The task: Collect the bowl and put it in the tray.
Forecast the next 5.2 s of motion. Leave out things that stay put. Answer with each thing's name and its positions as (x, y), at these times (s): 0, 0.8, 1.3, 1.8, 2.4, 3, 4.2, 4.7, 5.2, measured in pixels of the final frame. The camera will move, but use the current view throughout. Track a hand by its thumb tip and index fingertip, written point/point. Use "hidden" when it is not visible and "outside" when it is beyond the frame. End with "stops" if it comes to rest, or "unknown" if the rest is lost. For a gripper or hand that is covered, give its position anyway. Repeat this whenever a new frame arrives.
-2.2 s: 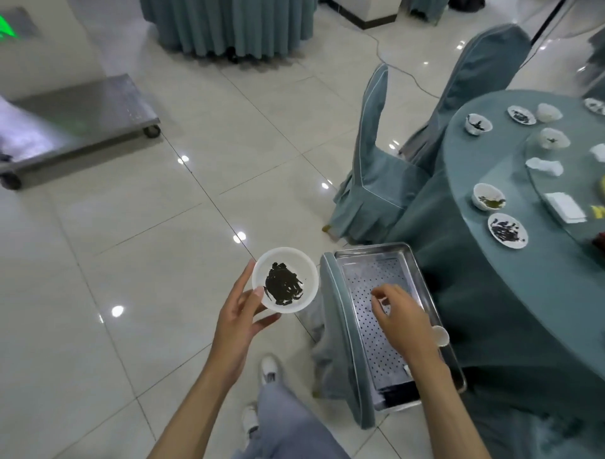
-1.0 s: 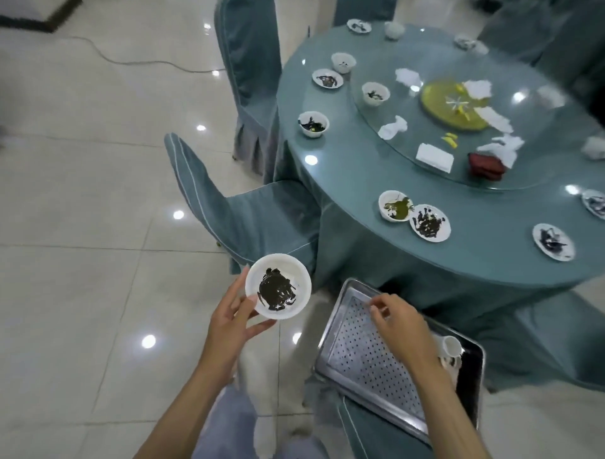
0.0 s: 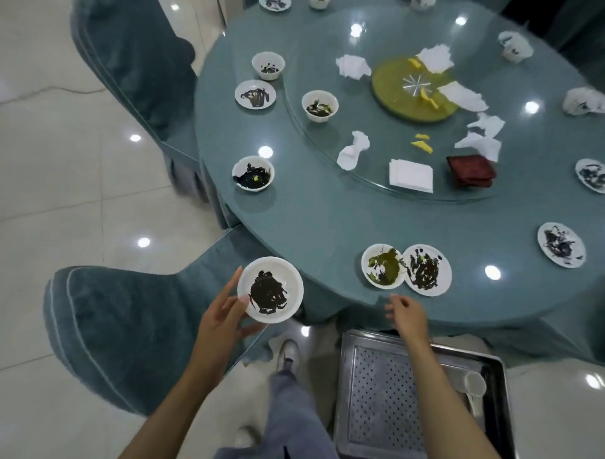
white bowl with dark residue: (270, 290) (249, 271) hidden hidden hidden hidden hidden hidden hidden
white bowl smeared with green sauce: (383, 265) (298, 255) (134, 296) (79, 280) (136, 208) (129, 176) (187, 96) (188, 75) (148, 13)
white bowl with black sauce and a green speck: (253, 173) (253, 173) (253, 173) (253, 173) (253, 173) (253, 173) (253, 173) (246, 134) (170, 37)
left hand: (248, 299)/(244, 271) (229, 280)/(226, 253) (71, 305)/(86, 270) (19, 287)/(24, 255) (96, 193)/(112, 177) (97, 159)/(118, 145) (167, 80)/(184, 72) (170, 61)/(185, 53) (139, 3)/outside
right hand: (392, 295)/(386, 303) (317, 264)/(309, 281) (157, 302)/(152, 315) (97, 284)/(109, 290) (162, 214)/(160, 218) (150, 184)/(149, 184) (260, 185)/(261, 187) (246, 146)/(243, 143) (172, 40)/(172, 40)

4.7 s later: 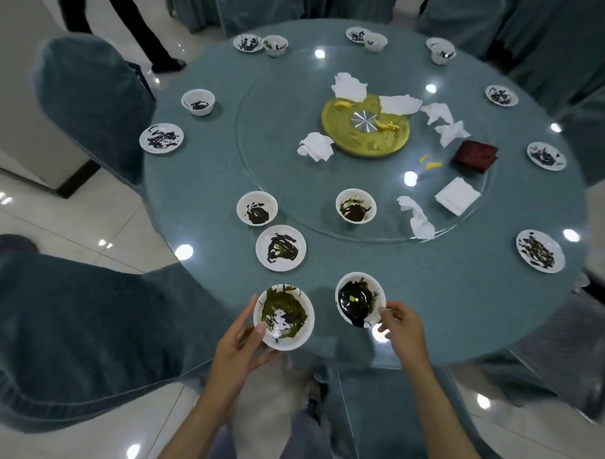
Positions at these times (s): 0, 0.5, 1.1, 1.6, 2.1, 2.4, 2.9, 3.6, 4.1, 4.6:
white bowl smeared with green sauce: (284, 316) (164, 306) hidden hidden hidden hidden hidden hidden hidden hidden
white bowl with black sauce and a green speck: (360, 299) (216, 300) (211, 288) (218, 248) (227, 232) (232, 232) (205, 227) (121, 242) outside hidden
white bowl with brown sauce patch: (256, 208) (256, 208) (256, 208) (256, 208) (256, 208) (256, 208) (256, 208) (209, 210) (32, 246) (23, 223)
left hand: (266, 328)/(259, 300) (161, 310)/(165, 281) (171, 282)/(184, 265) (186, 238)/(197, 229) (200, 223)/(205, 209) (213, 236)/(208, 210) (190, 236)/(183, 215) (98, 253)/(97, 229) outside outside
right hand: (383, 312)/(380, 312) (239, 303)/(235, 304) (240, 284)/(247, 282) (241, 245)/(238, 231) (250, 226)/(252, 216) (250, 214)/(251, 214) (276, 211)/(277, 219) (223, 223)/(218, 231) (44, 261)/(31, 274) (38, 228)/(27, 235)

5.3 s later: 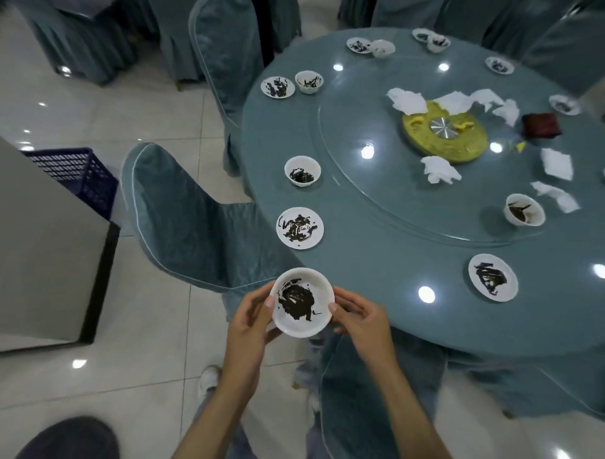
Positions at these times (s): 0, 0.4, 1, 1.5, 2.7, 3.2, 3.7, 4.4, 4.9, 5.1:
white bowl with brown sauce patch: (302, 302) (223, 260) (224, 177) (225, 138) hidden hidden hidden hidden hidden hidden
white bowl with dark scraps: (302, 170) (302, 170) (302, 170) (302, 170) (199, 116) (216, 95) (225, 65) (254, 53) (275, 50) (277, 49)
left hand: (272, 298)/(275, 285) (198, 260)/(207, 237) (203, 172)/(212, 161) (207, 134)/(215, 124) (155, 63)/(168, 59) (187, 41)/(197, 41) (196, 12)/(207, 11) (236, 7)/(246, 5) (265, 10)/(274, 6) (267, 8)/(277, 4)
right hand: (331, 305)/(332, 288) (260, 271)/(263, 256) (284, 194)/(281, 191) (310, 181)/(302, 188) (188, 90)/(194, 87) (210, 69)/(215, 63) (215, 32)/(216, 30) (276, 67)/(276, 66) (309, 84)/(300, 88) (307, 85)/(300, 86)

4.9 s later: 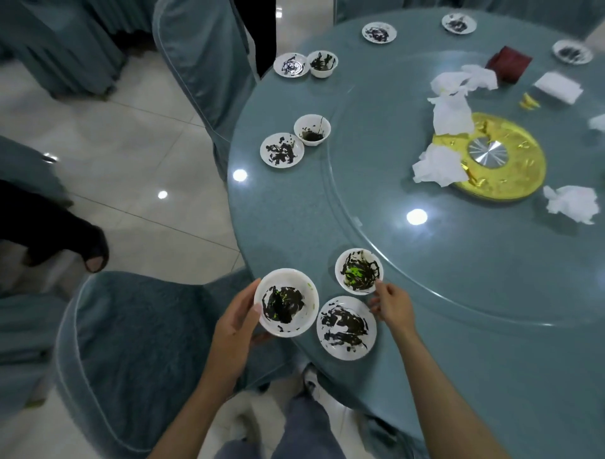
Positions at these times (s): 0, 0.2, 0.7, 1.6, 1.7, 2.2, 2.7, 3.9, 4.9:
white bowl with dark scraps: (285, 302) (283, 296) (224, 301) hidden hidden hidden hidden hidden hidden
white bowl with dark streaks and bright green bits: (359, 271) (358, 271) (275, 276) (140, 261) (134, 243) (94, 154) (130, 127) (245, 66) hidden
white bowl with black sauce and thin drips: (312, 130) (312, 130) (312, 130) (312, 130) (312, 130) (312, 130) (312, 130) (317, 125) (221, 4)
left hand: (259, 307)/(261, 284) (253, 300)/(258, 276) (155, 304)/(166, 281) (101, 242)/(121, 230) (96, 223)/(119, 214) (70, 136)/(87, 132) (104, 114)/(121, 101) (228, 56)/(240, 46) outside
right hand: (379, 282)/(373, 296) (378, 285)/(371, 295) (294, 301)/(282, 309) (162, 276)/(165, 254) (156, 258)/(161, 237) (105, 168)/(113, 160) (152, 130)/(151, 142) (314, 133)/(314, 134) (229, 8)/(240, 6)

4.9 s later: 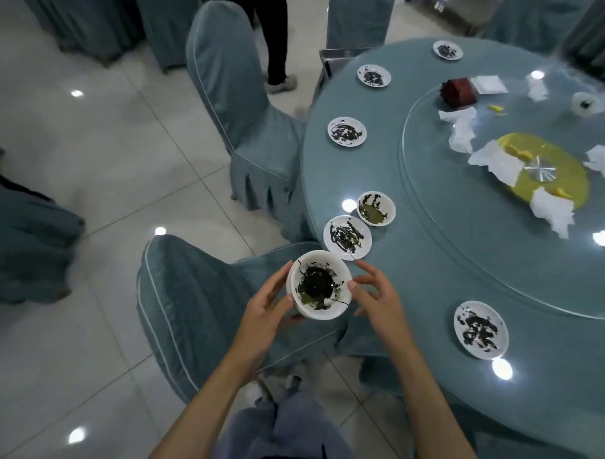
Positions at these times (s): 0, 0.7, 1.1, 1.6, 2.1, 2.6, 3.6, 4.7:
white bowl with black sauce and thin drips: (320, 284) (205, 253) (171, 236) (232, 200) (270, 185) (267, 151) hidden hidden
white bowl with olive sauce and dark streaks: (376, 208) (376, 208) (376, 208) (376, 208) (374, 208) (366, 187) (243, 61) outside
left hand: (295, 295)/(292, 266) (168, 242)/(180, 223) (142, 229)/(154, 204) (212, 193)/(225, 175) (254, 174)/(268, 162) (252, 143)/(266, 128) (229, 50)/(245, 42) outside
right hand: (350, 282)/(353, 265) (238, 259)/(235, 249) (207, 239)/(205, 244) (311, 242)/(306, 241) (377, 223)/(375, 235) (366, 204)/(362, 211) (253, 80)/(250, 83) outside

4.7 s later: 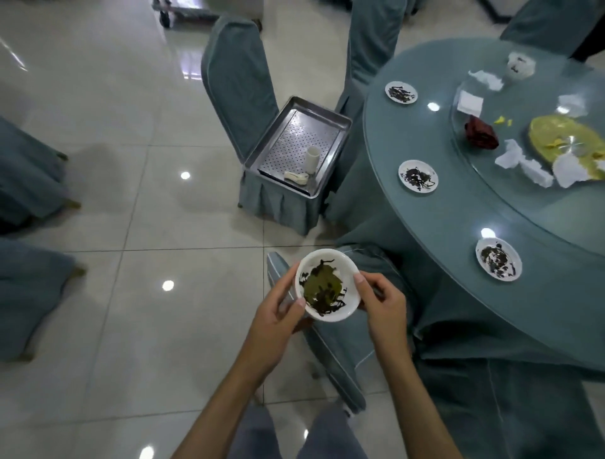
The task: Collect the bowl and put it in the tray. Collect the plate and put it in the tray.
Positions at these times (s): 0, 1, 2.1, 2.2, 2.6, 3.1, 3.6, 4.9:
white bowl with olive sauce and dark streaks: (327, 284) (262, 146) (283, 122) (284, 131) (290, 151) stops
small white plate with dark sauce: (418, 176) (418, 176) (418, 176) (418, 176) (418, 176) (418, 176) (418, 176) (409, 162)
left hand: (305, 298)/(300, 263) (243, 138)/(245, 126) (274, 117)/(278, 111) (276, 126)/(280, 121) (282, 147)/(285, 144) (278, 135)/(279, 134) (300, 99)/(304, 101) (380, 112)/(387, 113)
right hand: (357, 279)/(351, 279) (285, 154)/(286, 146) (285, 129)/(293, 125) (287, 136)/(294, 132) (291, 154)/(297, 153) (298, 145)/(303, 143) (330, 125)/(338, 128) (417, 173)/(415, 172)

